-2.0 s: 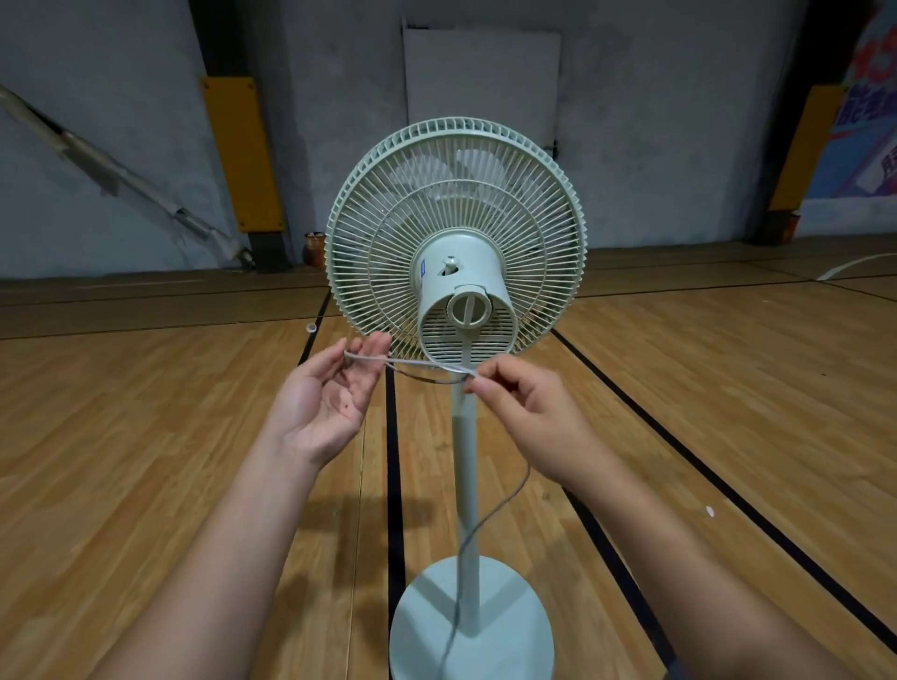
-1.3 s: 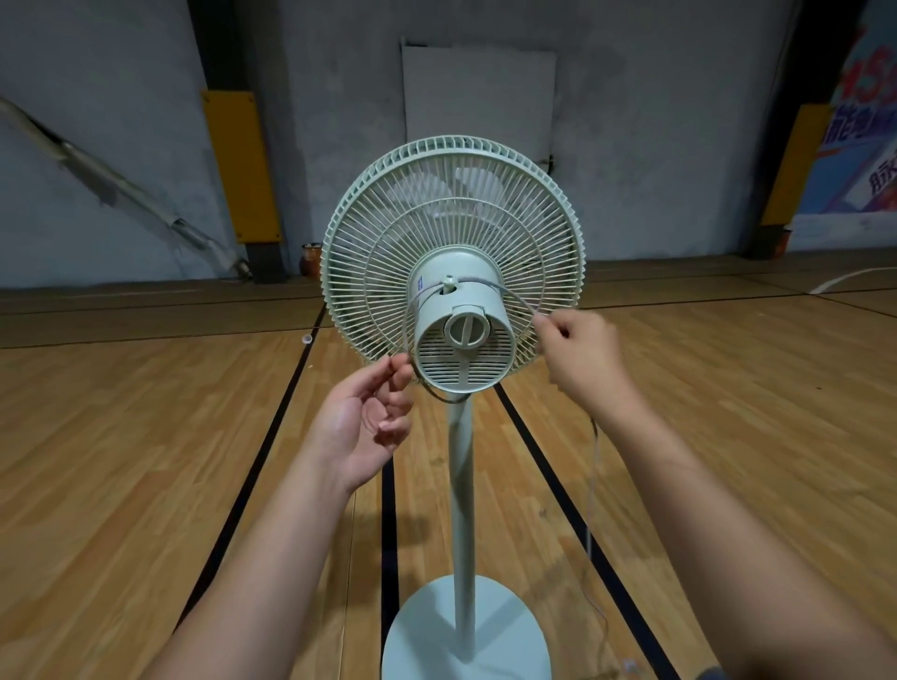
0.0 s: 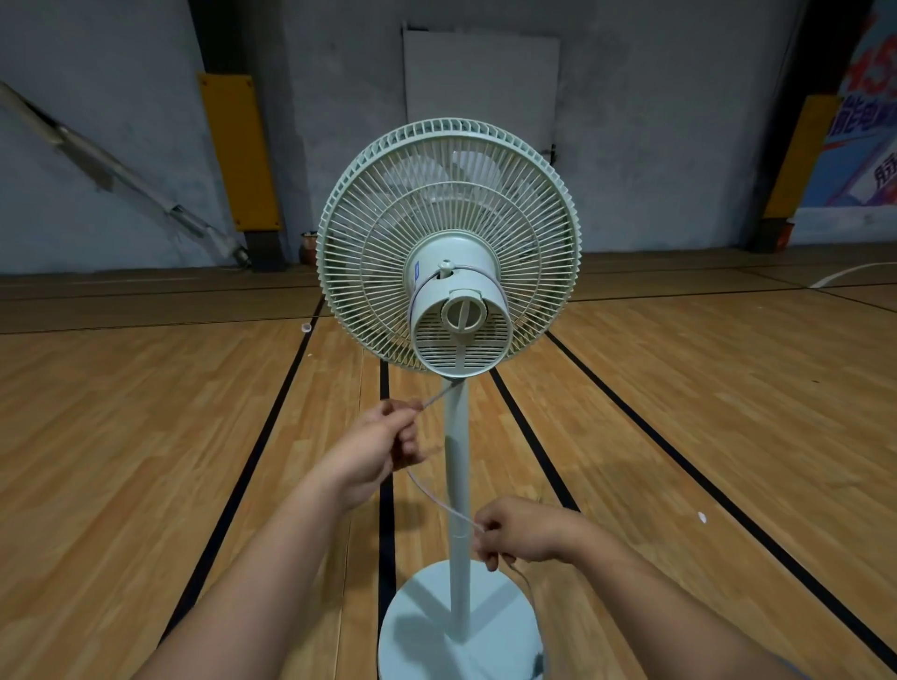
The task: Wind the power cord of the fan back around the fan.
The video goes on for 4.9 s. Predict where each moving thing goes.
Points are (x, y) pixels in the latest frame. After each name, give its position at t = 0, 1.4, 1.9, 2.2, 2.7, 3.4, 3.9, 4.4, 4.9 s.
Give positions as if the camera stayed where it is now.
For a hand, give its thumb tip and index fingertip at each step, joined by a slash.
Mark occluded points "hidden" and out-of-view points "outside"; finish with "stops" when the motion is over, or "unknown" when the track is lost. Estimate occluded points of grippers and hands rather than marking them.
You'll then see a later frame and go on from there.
grey power cord with plug: (425, 405) (508, 321) (498, 363) (492, 371) (423, 388) (438, 265) (465, 265) (473, 271) (477, 270)
left hand: (413, 411)/(420, 413) (391, 356)/(411, 340) (457, 407)/(466, 394) (476, 427)/(471, 445) (408, 414)/(407, 410) (360, 361)/(379, 327) (368, 343)/(392, 309) (411, 374)/(425, 369) (435, 420)/(438, 409)
right hand: (476, 540)/(482, 554) (514, 335)/(503, 355) (474, 452)/(469, 477) (467, 496)/(465, 521) (515, 453)/(522, 466) (509, 236)/(516, 255) (518, 284)/(527, 310) (490, 393)/(474, 399) (530, 441)/(510, 444)

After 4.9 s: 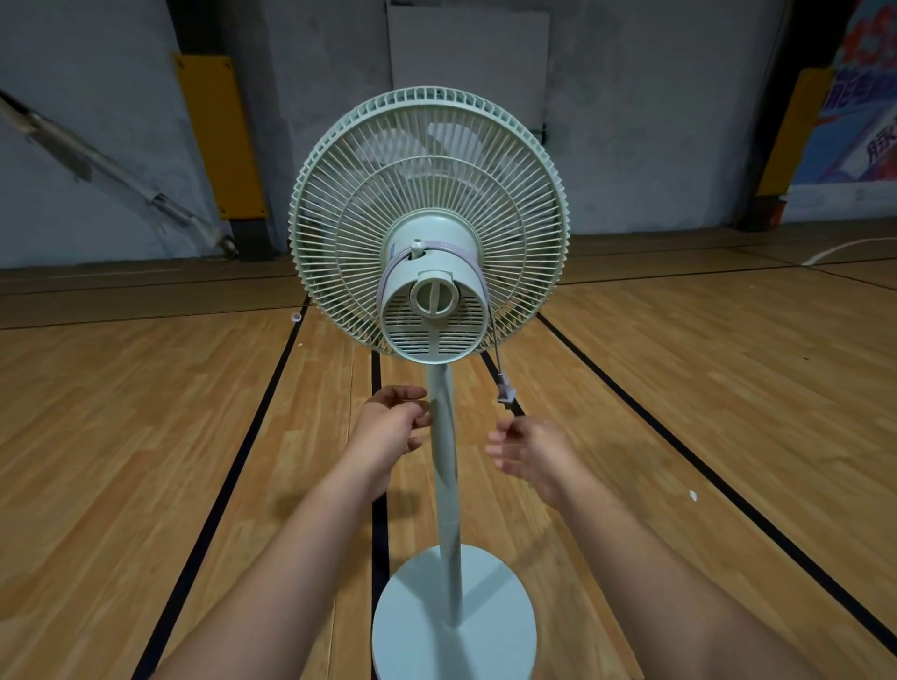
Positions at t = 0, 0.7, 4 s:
pale green pedestal fan: (436, 314) (431, 311) (418, 337)
left hand: (418, 407)/(421, 396) (455, 394)/(441, 389) (407, 429)/(399, 425)
right hand: (517, 426)/(497, 429) (441, 462)/(432, 446) (410, 475)/(420, 447)

